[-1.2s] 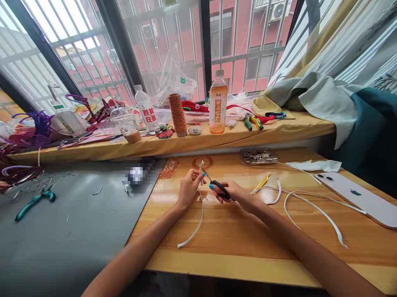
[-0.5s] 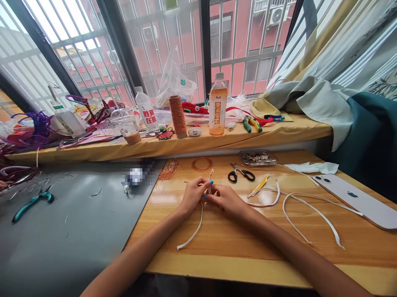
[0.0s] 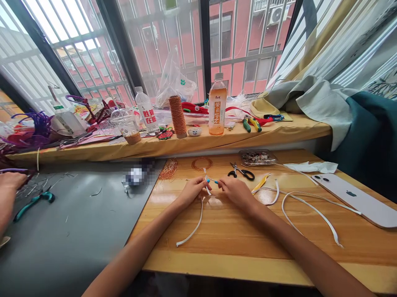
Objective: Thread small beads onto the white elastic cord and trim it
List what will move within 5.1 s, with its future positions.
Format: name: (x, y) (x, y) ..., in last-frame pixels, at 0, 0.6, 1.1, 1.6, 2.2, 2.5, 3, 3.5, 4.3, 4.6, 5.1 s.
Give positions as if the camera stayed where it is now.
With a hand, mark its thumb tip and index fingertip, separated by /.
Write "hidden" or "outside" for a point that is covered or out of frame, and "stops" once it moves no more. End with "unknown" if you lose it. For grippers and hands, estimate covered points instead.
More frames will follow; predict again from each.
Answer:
white elastic cord: (202, 214) (202, 208) (202, 208) (202, 207) (202, 207) (202, 207) (202, 206) (201, 207) (201, 202) stops
slim yellow craft tool: (260, 184) (260, 184) (260, 184) (260, 184) (260, 184) (260, 184) (260, 184) (260, 184) (249, 157) (212, 174) (215, 173)
left hand: (210, 181)/(210, 189) (203, 181)/(207, 181) (198, 179)/(201, 177) (196, 178)/(200, 171) (191, 177)/(196, 175) (195, 174)/(197, 175) (198, 169)/(201, 167) (198, 169)/(197, 173) (196, 170)/(194, 171) (199, 170)/(197, 173) (199, 170)/(199, 175)
right hand: (219, 182)/(220, 189) (232, 178)/(229, 179) (238, 177)/(233, 178) (234, 175)/(227, 168) (235, 173)/(235, 175) (233, 172)/(233, 175) (230, 171)/(229, 170) (256, 169)/(264, 169) (266, 157)/(262, 150) (240, 163)/(240, 153) (232, 164)/(228, 165)

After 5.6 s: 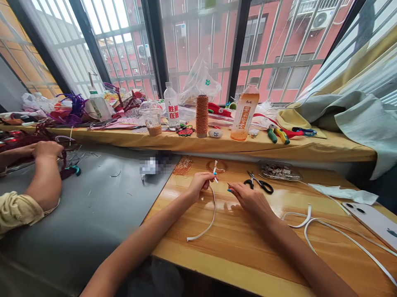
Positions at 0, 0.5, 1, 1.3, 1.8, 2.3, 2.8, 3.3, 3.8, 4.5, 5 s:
slim yellow craft tool: (232, 187) (249, 189) (250, 189) (248, 190) (230, 191) (230, 193) (234, 196) (232, 195) (229, 188) (244, 192) (226, 195)
left hand: (217, 175)/(217, 181) (220, 179)/(220, 186) (220, 180)/(220, 187) (220, 181)/(221, 187) (226, 183)/(227, 187) (229, 189)/(230, 193) (231, 195)/(233, 194) (224, 187)/(227, 193) (227, 186)/(227, 178) (224, 183)/(224, 182) (218, 179)/(217, 180)
right hand: (231, 189)/(228, 184) (233, 189)/(228, 182) (235, 188)/(230, 181) (234, 189)/(228, 183) (231, 192)/(230, 193) (228, 194)/(235, 205) (235, 199)/(241, 203) (231, 189)/(229, 199) (232, 191)/(227, 188) (230, 196)/(224, 195) (230, 200)/(227, 199)

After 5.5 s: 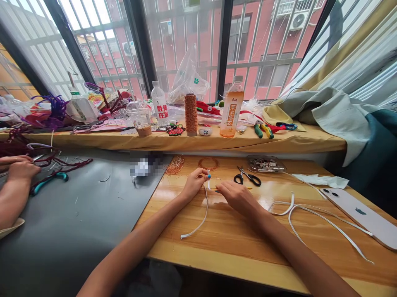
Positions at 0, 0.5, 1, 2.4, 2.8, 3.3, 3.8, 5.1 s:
slim yellow craft tool: (233, 189) (217, 189) (218, 190) (219, 187) (218, 187) (218, 187) (218, 187) hidden
left hand: (210, 177)/(209, 176) (212, 178)/(210, 177) (215, 180)/(213, 180) (215, 179)/(214, 181) (213, 176)/(211, 180) (213, 179)/(211, 182) (212, 179)/(211, 182) (214, 182)/(216, 181)
right hand: (220, 190)/(218, 191) (219, 192)/(216, 192) (219, 193)/(218, 192) (223, 189)/(217, 188) (220, 190)/(217, 189) (222, 190)/(219, 190) (221, 188)/(215, 186) (221, 187)/(216, 181)

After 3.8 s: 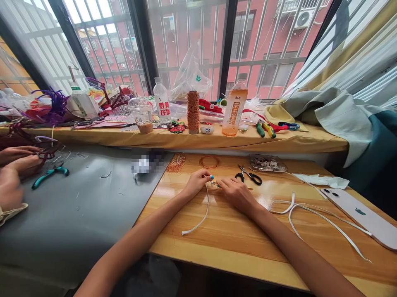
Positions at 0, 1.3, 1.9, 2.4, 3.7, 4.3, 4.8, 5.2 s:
slim yellow craft tool: (219, 185) hidden hidden (227, 184) (222, 183) (234, 181) (234, 182) (219, 186)
left hand: (213, 177)/(212, 180) (215, 180)/(218, 179) (206, 168)/(207, 167) (213, 172)/(213, 169) (211, 177)/(209, 180) stops
right hand: (222, 186)/(217, 183) (222, 185)/(217, 179) (233, 172)/(234, 173) (218, 187)/(218, 193) (223, 185)/(218, 180) (227, 182)/(219, 179) (227, 183)/(218, 180) (224, 186)/(220, 185)

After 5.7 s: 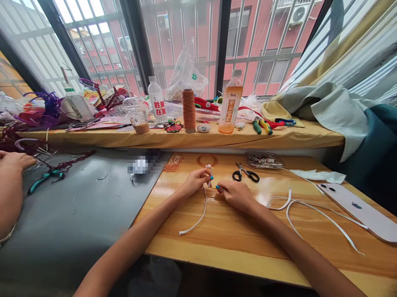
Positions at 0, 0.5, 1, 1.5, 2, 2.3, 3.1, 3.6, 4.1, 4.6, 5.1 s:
slim yellow craft tool: (217, 189) (220, 185) (218, 182) (217, 184) (216, 186) (216, 190) (212, 185) (212, 187) (211, 186) stops
left hand: (215, 177)/(212, 179) (217, 182)/(218, 179) (214, 180)/(215, 176) (215, 178)/(216, 177) (206, 169)/(205, 168) stops
right hand: (222, 188)/(221, 194) (220, 185)/(225, 192) (219, 184)/(219, 183) (225, 181)/(221, 182) (219, 185)/(217, 186) (216, 192)/(214, 192) (214, 188)/(214, 188) (214, 190)/(210, 185) (215, 188)/(213, 188) stops

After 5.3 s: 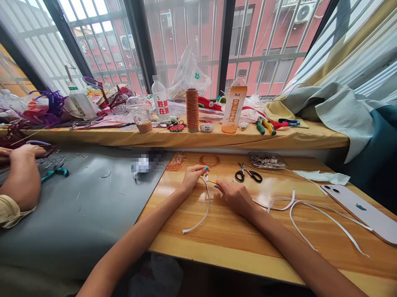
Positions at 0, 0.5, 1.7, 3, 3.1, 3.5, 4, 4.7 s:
slim yellow craft tool: (215, 183) (220, 181) (224, 176) (217, 185) (219, 181) (220, 179) (220, 182) (225, 177)
right hand: (218, 187)/(217, 186) (223, 183)/(219, 181) (226, 178)/(225, 177) (221, 188)/(222, 189) (223, 185)/(223, 186) (224, 181)/(224, 183) (223, 183)/(222, 183) (227, 178)/(226, 177)

